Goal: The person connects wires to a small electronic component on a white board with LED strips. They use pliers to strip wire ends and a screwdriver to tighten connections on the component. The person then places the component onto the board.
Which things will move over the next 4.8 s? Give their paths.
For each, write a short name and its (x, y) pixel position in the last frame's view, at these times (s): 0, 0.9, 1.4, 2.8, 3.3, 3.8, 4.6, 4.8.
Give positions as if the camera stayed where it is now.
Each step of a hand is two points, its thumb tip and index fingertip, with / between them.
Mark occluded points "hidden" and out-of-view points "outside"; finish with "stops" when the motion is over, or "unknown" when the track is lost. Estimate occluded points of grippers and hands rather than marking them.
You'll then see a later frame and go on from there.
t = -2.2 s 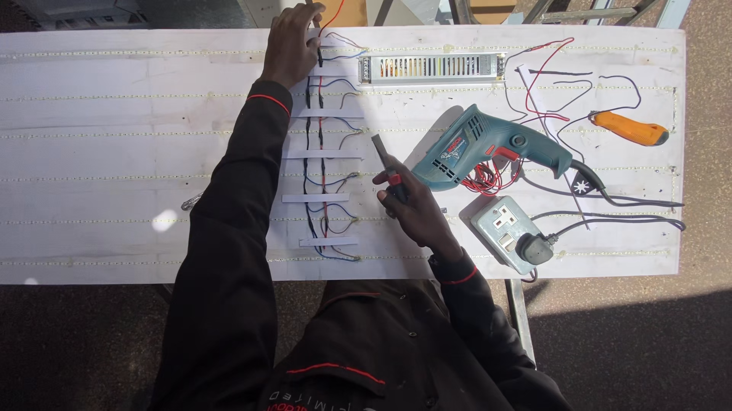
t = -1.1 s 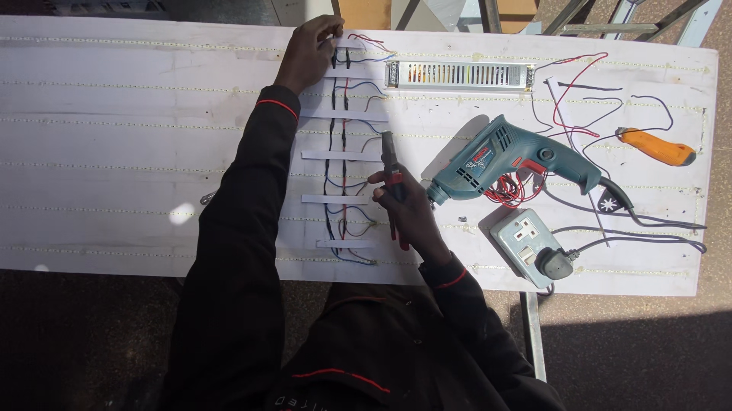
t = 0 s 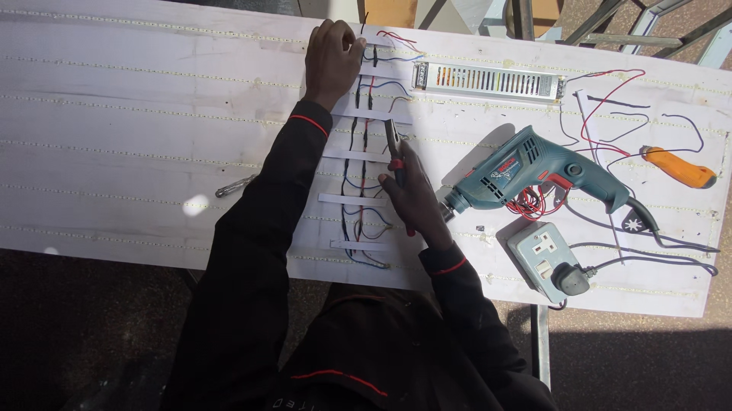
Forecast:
red lead wires: (364, 25) (359, 23) (360, 23) (376, 21) (377, 26) (383, 34) (393, 48) (393, 48)
left hand: (368, 35)/(355, 44) (365, 48)/(365, 48) (364, 51)/(365, 53) (394, 54)/(375, 61) (372, 51)/(371, 58) (372, 53)/(371, 61) (381, 61)/(382, 69) (383, 66)/(388, 67)
right hand: (382, 183)/(398, 150) (357, 38)/(341, 25) (374, 28)/(356, 43) (373, 36)/(365, 47) (375, 42)/(358, 31) (393, 41)/(357, 45) (395, 60)/(390, 70) (400, 68)/(389, 74)

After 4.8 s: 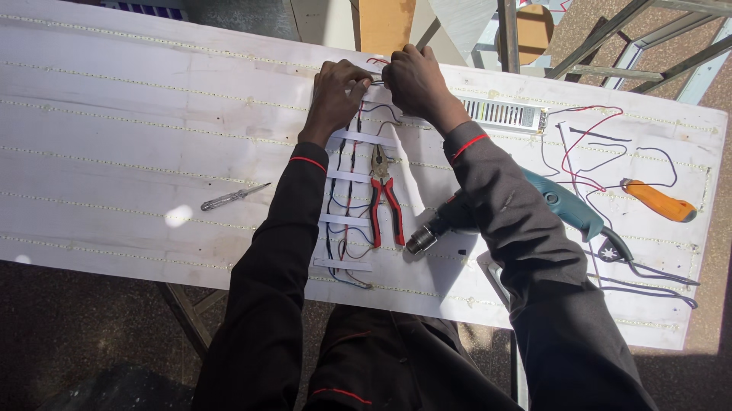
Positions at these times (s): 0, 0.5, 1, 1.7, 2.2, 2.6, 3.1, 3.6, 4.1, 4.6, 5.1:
red lead wires: (376, 60) (376, 60) (376, 60) (376, 60) (376, 60) (376, 60) (376, 60) (376, 60) (392, 62) (401, 73) (400, 82)
dark blue lead wires: (376, 81) (378, 82) (389, 80) (391, 84) (393, 93) (388, 95) (394, 88) stops
left hand: (375, 79)/(380, 81) (370, 74)/(377, 79) (368, 79)/(383, 78) (380, 83)/(394, 83) (383, 87)/(402, 89) (384, 87)/(400, 89) (372, 87)/(395, 89) (374, 86)/(389, 94) (377, 68)/(397, 53) (386, 71)/(394, 73) (392, 81)/(392, 81)
right hand: (393, 83)/(382, 88) (386, 81)/(368, 83) (414, 68)/(394, 48) (409, 119)/(410, 88) (409, 114)/(407, 79) (406, 115)/(406, 79) (410, 118)/(410, 82) (407, 119)/(408, 85) (415, 115)/(410, 82) (413, 116)/(408, 81) (404, 116)/(407, 82)

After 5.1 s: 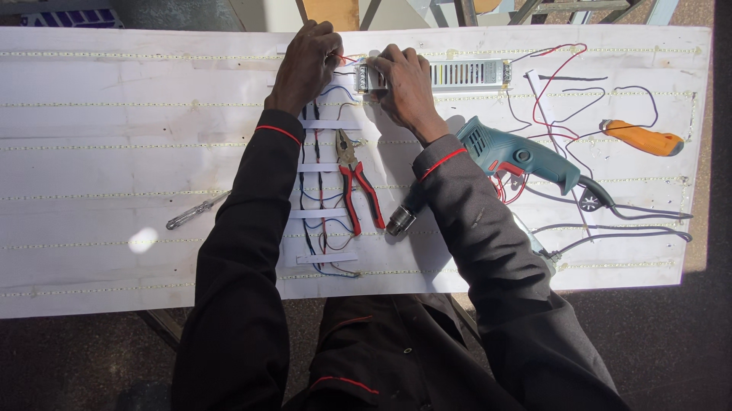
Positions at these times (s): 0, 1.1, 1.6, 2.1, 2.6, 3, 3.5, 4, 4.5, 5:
red lead wires: (348, 59) (347, 69) (351, 66) (350, 67) (336, 66) (336, 66) (336, 66) (324, 45) (317, 43) (315, 19)
dark blue lead wires: (343, 72) (343, 72) (343, 72) (343, 72) (343, 72) (343, 72) (343, 72) (297, 57) (298, 57) (306, 59)
left hand: (345, 58)/(345, 59) (350, 69)/(346, 69) (351, 63)/(341, 68) (350, 66)/(341, 73) (304, 43)/(324, 22) (315, 54)/(330, 25) (306, 62)/(316, 44) (318, 78)/(318, 64) (329, 67)/(313, 66) (323, 69)/(312, 64)
right hand: (366, 95)/(362, 57) (369, 96)/(363, 58) (373, 94)/(363, 58) (372, 95)/(362, 54) (371, 94)/(364, 54) (373, 93)/(362, 54) (372, 95)/(364, 56) (328, 71)/(325, 49) (336, 53)/(319, 42) (324, 22)/(303, 3)

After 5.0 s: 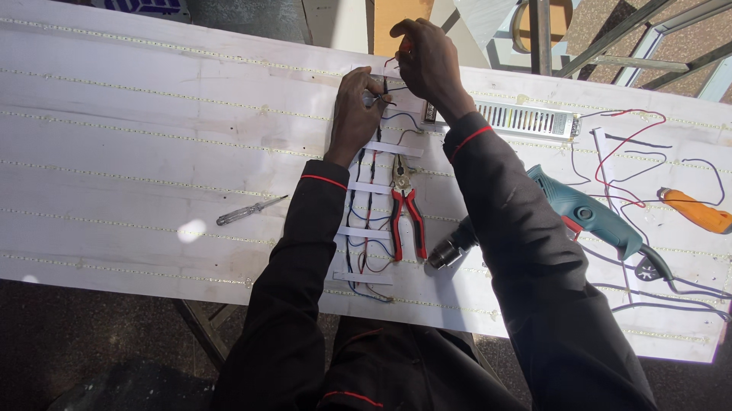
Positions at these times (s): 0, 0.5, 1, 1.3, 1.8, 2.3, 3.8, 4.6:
red lead wires: (399, 51) (374, 33) (387, 62) (386, 62) hidden hidden (383, 68) (386, 66)
dark blue lead wires: (390, 91) (386, 93) (396, 94) (403, 99) stops
left hand: (392, 96)/(384, 90) (391, 97)/(385, 89) (371, 109)/(380, 96) (371, 92)/(371, 82) (375, 87)/(375, 84) (378, 87)/(378, 84) (371, 85)/(372, 82) (379, 84)/(376, 86)
right hand: (404, 53)/(387, 32) (382, 39)/(355, 9) (404, 56)/(382, 60) (389, 56)/(386, 61) (379, 56)/(374, 57) (391, 63)/(370, 64) (400, 62)/(380, 66) (393, 62)/(372, 68)

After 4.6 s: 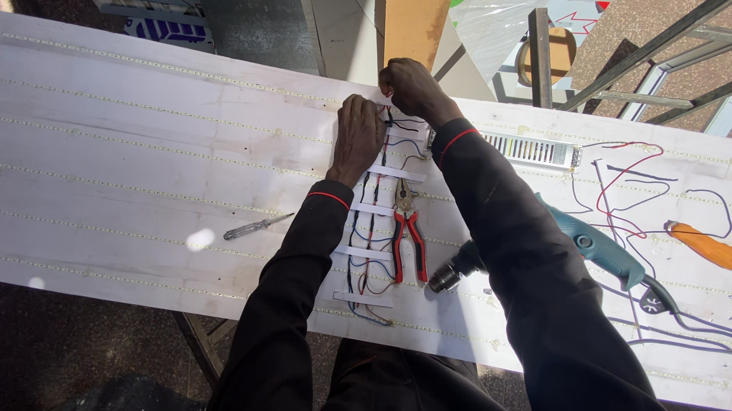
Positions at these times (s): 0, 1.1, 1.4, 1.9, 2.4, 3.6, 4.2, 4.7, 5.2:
red lead wires: (389, 97) (386, 107) (383, 116) (371, 111) (386, 87) (409, 101) (414, 110) stops
left hand: (382, 114)/(380, 115) (382, 122)/(384, 119) (371, 129)/(380, 128) (355, 112)/(365, 114) (389, 101)/(389, 70) (389, 108)/(404, 105) (391, 107)/(400, 113) (389, 109)/(403, 112) (408, 112)/(424, 98)
right hand: (396, 93)/(377, 98) (386, 106)/(373, 104) (392, 118)/(370, 101) (398, 91)/(377, 88) (372, 83)/(383, 94) (421, 82)/(412, 83) (428, 116)/(423, 131) (423, 115)/(414, 130) (425, 125)/(423, 138)

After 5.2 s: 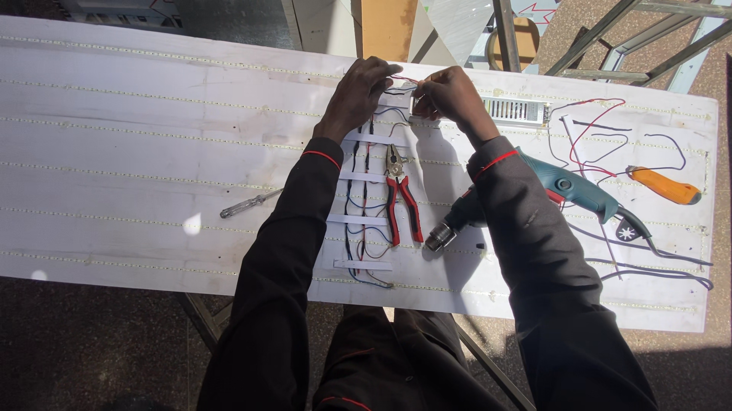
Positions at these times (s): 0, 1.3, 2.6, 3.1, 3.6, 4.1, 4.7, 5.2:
red-handled pliers: (399, 192) (399, 192) (399, 192) (406, 195) (427, 143) (416, 87) (399, 87) (401, 90)
red lead wires: (403, 79) (380, 81) (388, 92) (405, 96) (405, 93) (395, 89) (381, 99) (374, 86)
left hand: (397, 81)/(411, 67) (368, 81)/(380, 80) (347, 102)/(364, 70) (404, 100)/(412, 92) (406, 87)/(413, 84) (393, 74)/(395, 65) (384, 88)/(385, 81) (362, 88)/(373, 90)
right hand: (414, 94)/(413, 106) (398, 85)/(378, 77) (408, 119)/(405, 91) (390, 188)/(410, 150) (414, 157)/(408, 121) (418, 114)/(413, 65) (402, 102)/(389, 61) (399, 113)/(401, 91)

